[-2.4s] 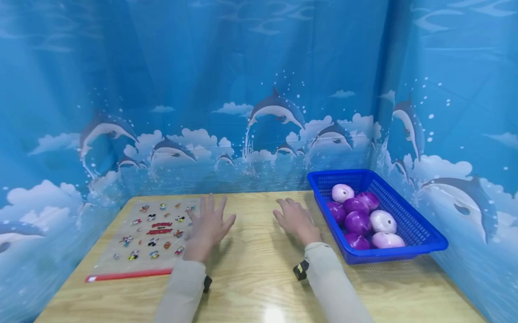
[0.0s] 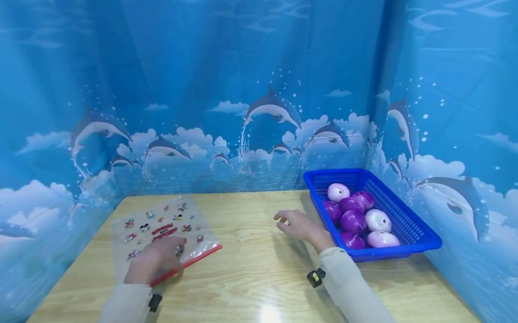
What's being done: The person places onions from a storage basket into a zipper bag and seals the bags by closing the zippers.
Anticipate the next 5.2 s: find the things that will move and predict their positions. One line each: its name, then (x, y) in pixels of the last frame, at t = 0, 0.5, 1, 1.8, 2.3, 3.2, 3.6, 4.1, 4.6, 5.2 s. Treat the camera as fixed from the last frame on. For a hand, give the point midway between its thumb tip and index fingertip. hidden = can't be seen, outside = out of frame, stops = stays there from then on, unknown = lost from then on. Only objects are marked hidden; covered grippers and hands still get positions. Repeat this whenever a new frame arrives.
clear cartoon-print zipper bag with red zip: (162, 235) (168, 234) (174, 236) (199, 237) (209, 237) (221, 229) (223, 229) (226, 228) (232, 208) (235, 219)
left hand: (183, 261) (190, 268) (200, 263) (235, 246) (240, 245) (234, 221) (226, 213) (229, 210) (211, 201) (224, 203)
right hand: (275, 223) (273, 224) (271, 226) (245, 229) (249, 232) (253, 226) (254, 223) (253, 222) (266, 215) (260, 210)

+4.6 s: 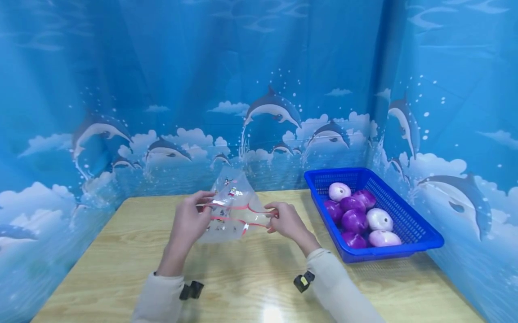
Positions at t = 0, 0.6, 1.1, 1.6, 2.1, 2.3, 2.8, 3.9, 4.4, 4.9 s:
clear cartoon-print zipper bag with red zip: (232, 208) (235, 220) (238, 224) (232, 215) (235, 221) (236, 225) (236, 229) (239, 232) stops
left hand: (211, 202) (225, 204) (237, 205) (212, 200) (223, 207) (230, 206) (233, 204) (240, 209) (242, 209) (244, 210)

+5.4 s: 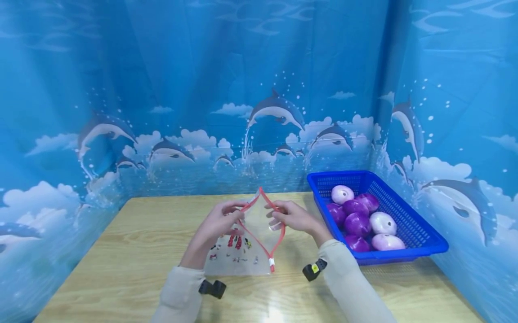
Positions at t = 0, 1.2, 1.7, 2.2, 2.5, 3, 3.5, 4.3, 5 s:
purple onion: (358, 225) (358, 225) (358, 225) (358, 225) (358, 225) (352, 224) (348, 223) (349, 219) (342, 205)
right hand: (267, 211) (318, 194) (341, 207) (355, 214) (355, 216) (354, 219) (344, 222) (347, 214) (339, 200)

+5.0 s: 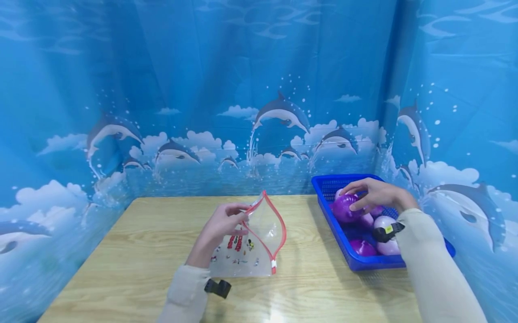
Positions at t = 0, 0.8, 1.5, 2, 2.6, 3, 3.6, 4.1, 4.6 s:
purple onion: (347, 208) (322, 205) (295, 207) (278, 209) (272, 209) (272, 210) (256, 212) stops
left hand: (250, 213) (249, 213) (248, 212) (246, 207) (243, 203) stops
right hand: (344, 203) (320, 199) (293, 202) (276, 205) (270, 205) (269, 206) (275, 203) (288, 201) (312, 200)

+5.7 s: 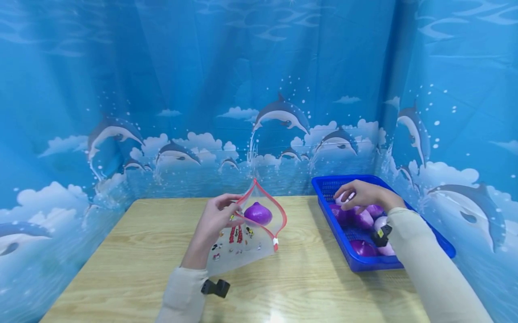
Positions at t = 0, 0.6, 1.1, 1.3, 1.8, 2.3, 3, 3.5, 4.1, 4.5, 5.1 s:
purple onion: (362, 219) (362, 219) (362, 219) (362, 219) (361, 217) (358, 216) (357, 216) (348, 206) (331, 201) (316, 198) (284, 201)
right hand: (338, 205) (350, 208) (355, 211) (356, 211) (354, 214) (354, 213) (352, 212) (346, 201) (327, 195) (311, 194) (281, 199)

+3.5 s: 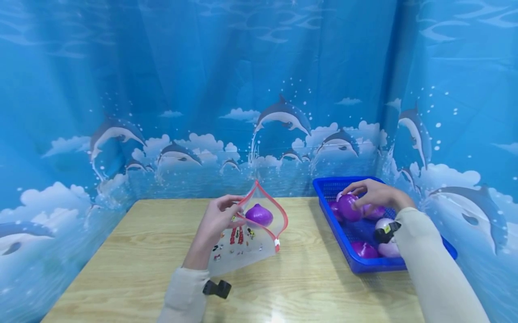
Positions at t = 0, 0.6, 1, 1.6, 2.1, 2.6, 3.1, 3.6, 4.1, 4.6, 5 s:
purple onion: (259, 215) (258, 215) (259, 215) (259, 216) (255, 216) (248, 213) (241, 220) (230, 235) stops
purple onion: (350, 207) (332, 202) (317, 199) (286, 202) (271, 208) (261, 221) (256, 229) (251, 239) stops
right hand: (347, 202) (328, 196) (312, 195) (282, 200) (267, 206) (264, 209) (263, 221) (258, 228) (273, 211) (308, 200) (327, 199)

